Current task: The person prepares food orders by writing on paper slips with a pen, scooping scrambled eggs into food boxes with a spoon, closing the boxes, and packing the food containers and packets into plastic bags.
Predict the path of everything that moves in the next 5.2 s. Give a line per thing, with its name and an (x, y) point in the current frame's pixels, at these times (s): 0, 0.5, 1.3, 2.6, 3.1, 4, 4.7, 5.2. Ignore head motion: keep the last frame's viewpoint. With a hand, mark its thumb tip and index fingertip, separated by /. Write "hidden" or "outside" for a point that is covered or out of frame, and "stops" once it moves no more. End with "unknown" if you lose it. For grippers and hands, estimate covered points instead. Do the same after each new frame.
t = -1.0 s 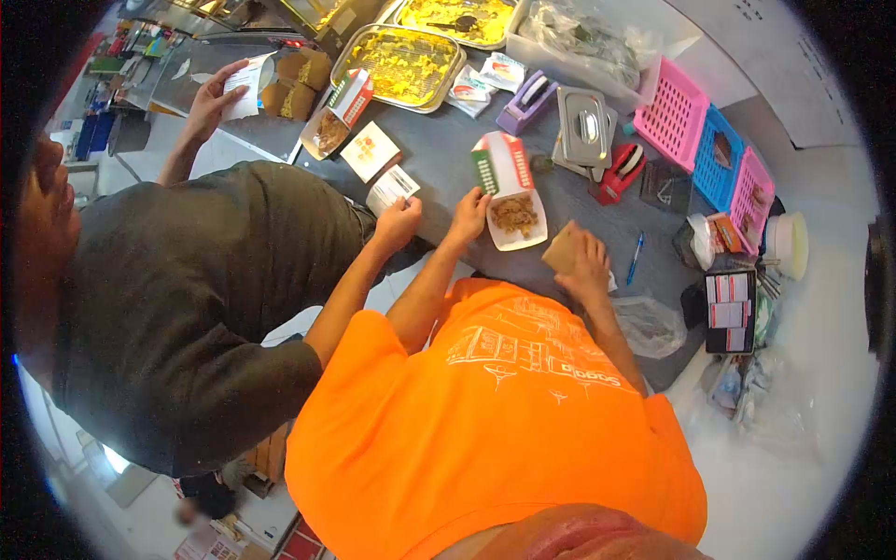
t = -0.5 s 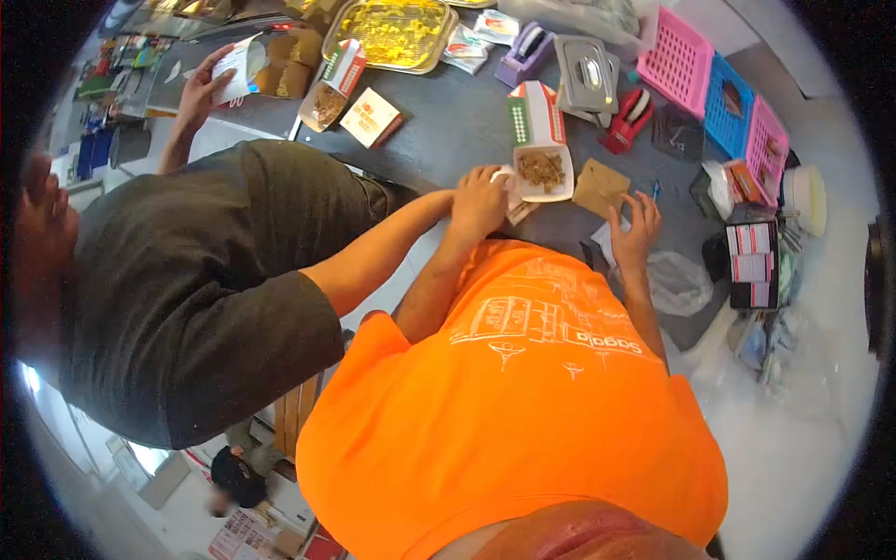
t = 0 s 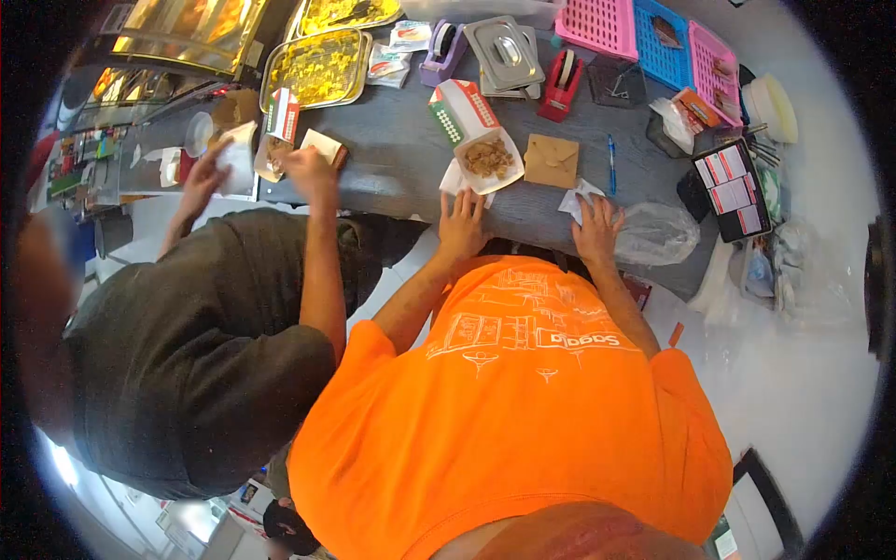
white printed clamshell food box: (477, 139) (477, 139) (477, 139) (477, 139) (477, 139) (470, 152) (447, 165) (453, 152)
white crinkled packet: (578, 202) (569, 162) (554, 124) stops
white printed order slip: (463, 183) (527, 215) (611, 209) (616, 189) stops
blue pen: (612, 164) (612, 164) (650, 225) (614, 239) (622, 233) (623, 184) stops
left hand: (492, 233)/(482, 195) (546, 233)/(535, 208) (601, 224)/(595, 196) (602, 229)/(596, 196) (604, 231)/(596, 196) (453, 182)/(443, 165) (426, 198)/(431, 180) (450, 168)/(451, 125)
right hand: (580, 217)/(586, 196) (579, 171)/(588, 150) (638, 214)/(641, 213) (615, 221)/(613, 227) (624, 220)/(618, 223) (511, 166)/(517, 142) (481, 177)/(466, 164) (468, 157)/(471, 144)

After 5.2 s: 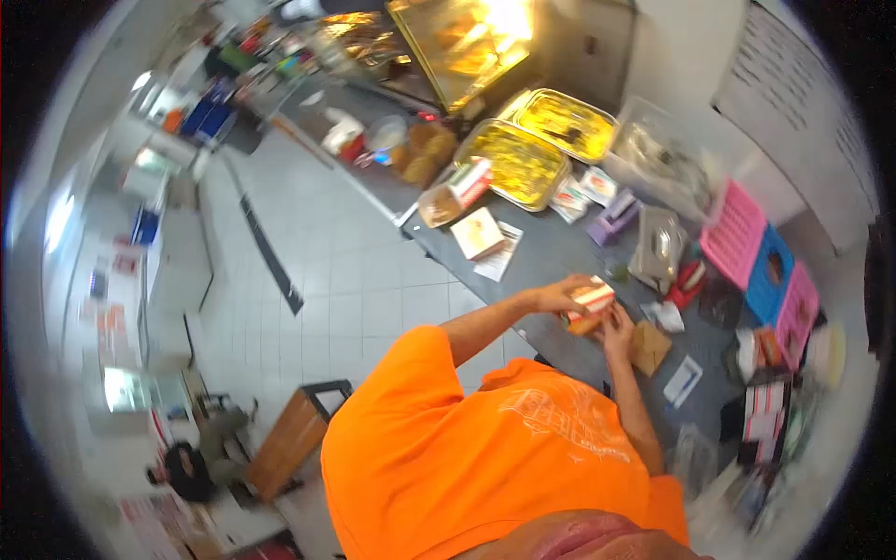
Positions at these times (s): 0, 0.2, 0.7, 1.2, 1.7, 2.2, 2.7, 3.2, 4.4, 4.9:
white printed clamshell food box: (589, 304) (590, 299) (564, 311) (564, 309) (567, 306) (566, 298) (566, 298) (591, 286) (601, 324) (601, 324)
brown kraft food box: (648, 347) (648, 347) (643, 345) (645, 346) (647, 345) (647, 345) (647, 345) (647, 345) (650, 338) (594, 312)
white crinkled packet: (664, 316) (664, 316) (664, 316) (676, 317) (652, 356) (645, 359) (645, 359) (645, 359) (650, 349) (593, 313)
left hand: (585, 316)/(601, 283) (589, 303)/(596, 282) (563, 336)/(573, 303) (641, 343)/(634, 316) (573, 335)/(571, 303) (554, 326)/(569, 296) (562, 318)/(574, 286) (585, 311)/(595, 274) (646, 340)/(637, 323) (587, 301)/(567, 284)
right hand: (597, 314)/(602, 305) (595, 320)/(606, 306) (651, 343)/(658, 341) (680, 332)/(690, 324) (657, 386)/(662, 373) (672, 312)/(682, 300) (690, 299)/(689, 298) (693, 318)/(684, 322) (656, 342)/(658, 338) (655, 352)/(670, 344)

